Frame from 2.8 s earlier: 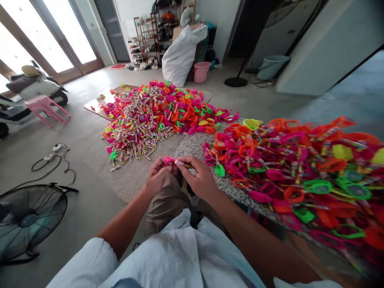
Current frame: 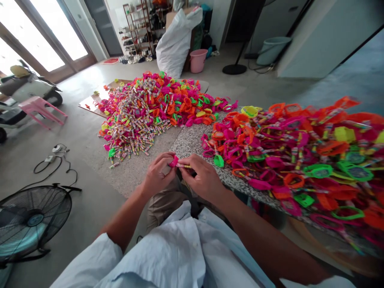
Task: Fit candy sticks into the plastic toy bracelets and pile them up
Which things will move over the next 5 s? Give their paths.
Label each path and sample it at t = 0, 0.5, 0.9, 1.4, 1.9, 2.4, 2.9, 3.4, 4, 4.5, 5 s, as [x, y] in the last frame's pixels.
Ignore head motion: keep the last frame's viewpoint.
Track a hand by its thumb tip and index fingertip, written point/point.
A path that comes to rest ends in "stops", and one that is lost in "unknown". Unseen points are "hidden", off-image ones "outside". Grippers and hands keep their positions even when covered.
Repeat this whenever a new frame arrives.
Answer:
pink plastic toy bracelet: [174, 162] [174, 162] [177, 164] [179, 169] [179, 166] [183, 168] [364, 88] hidden hidden hidden hidden
wrapped candy stick: [184, 166] [185, 166] [187, 166] [188, 168] [190, 166] [193, 167] hidden hidden hidden hidden hidden
left hand: [175, 166]/[178, 165] [175, 166]/[178, 164] [178, 171]/[181, 166] [182, 172]/[179, 173] [183, 169]/[185, 162] [186, 170]/[187, 169] [155, 154]/[154, 145] [162, 136]/[165, 130] [168, 129]/[172, 128] [164, 131]/[167, 126] [161, 132]/[165, 126]
right hand: [182, 168]/[177, 166] [183, 168]/[179, 166] [183, 168]/[180, 167] [183, 171]/[180, 169] [186, 168]/[183, 166] [187, 168]/[185, 167] [354, 93]/[340, 95] unknown

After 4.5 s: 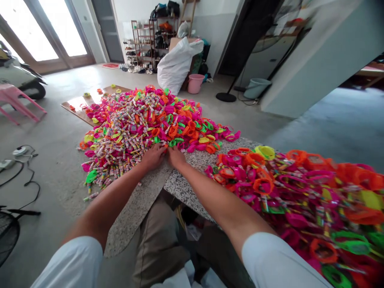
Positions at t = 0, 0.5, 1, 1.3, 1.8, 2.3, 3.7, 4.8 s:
orange plastic toy bracelet: hidden [165, 150] [162, 150] [158, 166] [188, 223] [198, 232] [197, 234] [202, 245]
wrapped candy stick: hidden hidden hidden [177, 165] [206, 219] [220, 243] [218, 240] [224, 245]
left hand: [161, 154]/[166, 149] [158, 155]/[163, 149] [158, 155]/[161, 152] [159, 170]/[159, 166] [192, 238]/[194, 217] [210, 248]/[197, 241] [212, 247]/[206, 228] [219, 253]/[214, 244]
right hand: [169, 154]/[167, 149] [169, 154]/[167, 149] [171, 156]/[169, 153] [177, 169]/[176, 169] [207, 230]/[203, 223] [227, 254]/[212, 234] [224, 245]/[212, 233] [221, 243]/[218, 244]

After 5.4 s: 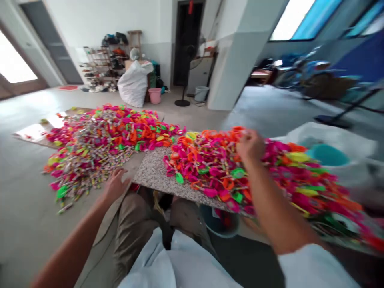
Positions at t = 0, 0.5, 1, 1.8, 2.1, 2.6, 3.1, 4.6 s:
pink plastic toy bracelet: hidden hidden hidden [95, 194] [117, 189] [123, 190] [117, 190] [128, 199]
wrapped candy stick: hidden hidden hidden [112, 182] [128, 189] [133, 190] [131, 189] [142, 193]
left hand: [130, 176]/[128, 171] [118, 172]/[117, 166] [116, 155]/[118, 154] [92, 199]/[96, 195] [120, 193]/[123, 190] [127, 193]/[128, 191] [118, 193]/[118, 194] [138, 201]/[134, 195]
right hand: [246, 134]/[242, 134] [227, 130]/[226, 135] [136, 174]/[136, 175] [116, 186]/[116, 185] [131, 198]/[131, 198] [132, 197]/[134, 202] [132, 196]/[127, 190] [138, 194]/[133, 194]

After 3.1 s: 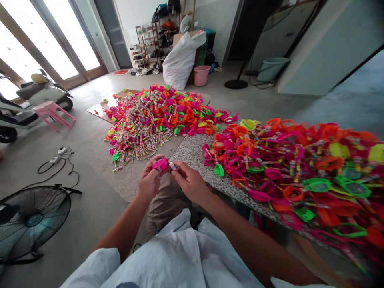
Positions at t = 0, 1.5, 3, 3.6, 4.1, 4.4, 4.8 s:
pink plastic toy bracelet: [160, 164] [168, 174] [325, 121] hidden hidden hidden hidden
wrapped candy stick: [172, 166] [182, 172] [345, 125] hidden hidden hidden hidden
green plastic toy bracelet: hidden hidden hidden hidden [154, 138] [140, 158] [144, 162]
yellow plastic toy bracelet: hidden hidden hidden hidden [158, 136] [163, 150] [163, 150]
left hand: [161, 166]/[160, 168] [177, 178]/[174, 173] [152, 146]/[151, 144] [164, 132]/[165, 131] [153, 141]/[154, 142] [141, 158]/[143, 160] [146, 164]/[146, 165]
right hand: [172, 172]/[168, 165] [179, 172]/[174, 171] [341, 124]/[344, 121] [266, 131]/[264, 130] [173, 145]/[173, 146] [164, 141]/[166, 139] [167, 141]/[169, 140]

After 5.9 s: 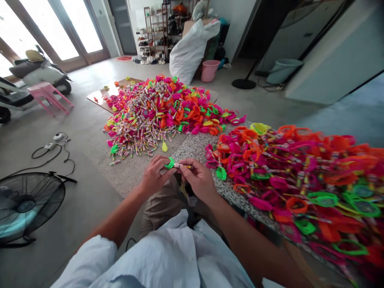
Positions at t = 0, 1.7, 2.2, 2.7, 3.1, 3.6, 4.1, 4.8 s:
green plastic toy bracelet: [170, 163] [176, 173] [265, 134] [330, 135] [334, 139] stops
wrapped candy stick: [180, 166] [184, 170] [281, 141] hidden hidden hidden hidden hidden
yellow plastic toy bracelet: [164, 146] [164, 146] [164, 146] [164, 146] [152, 148] [145, 165] [166, 167] [174, 168]
wrapped candy stick: [156, 163] [156, 163] [156, 163] [156, 163] [156, 163] [160, 163] [179, 167] [185, 164]
left hand: [175, 169]/[172, 166] [182, 175]/[181, 170] [167, 158]/[165, 147] [164, 151]/[169, 148] [154, 147]/[152, 151] [147, 162]/[145, 164] [168, 173]/[166, 165] [176, 175]/[176, 172]
right hand: [180, 166]/[178, 164] [186, 164]/[185, 170] [275, 145]/[273, 141] [310, 137]/[309, 134] [158, 164]/[160, 165] [158, 163]/[161, 163] [178, 166]/[180, 165] [185, 162]/[184, 161]

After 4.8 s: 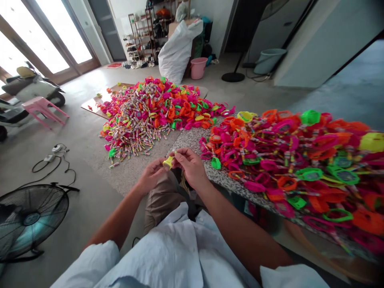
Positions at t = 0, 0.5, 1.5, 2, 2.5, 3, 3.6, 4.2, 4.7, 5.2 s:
yellow plastic toy bracelet: [168, 162] [164, 161] [174, 162] [178, 163] [178, 165] [178, 166] [178, 171] [183, 166] [306, 112] [303, 119]
wrapped candy stick: [176, 155] [176, 156] [185, 157] [188, 160] [193, 160] [192, 164] [193, 167] [197, 163] hidden hidden
left hand: [170, 168]/[171, 165] [168, 165]/[169, 160] [182, 167]/[179, 170] [183, 169]/[181, 170] [181, 170]/[180, 171] [180, 171]/[182, 171] [187, 174]/[178, 176] [188, 175]/[184, 164] [158, 140]/[158, 136] [160, 137]/[162, 137]
right hand: [175, 154]/[176, 154] [177, 156]/[176, 155] [180, 160]/[183, 161] [188, 158]/[186, 162] [188, 160]/[188, 161] [188, 165]/[187, 163] [190, 169]/[188, 167] [193, 162]/[193, 162] [304, 116]/[302, 115] [192, 126]/[190, 125]

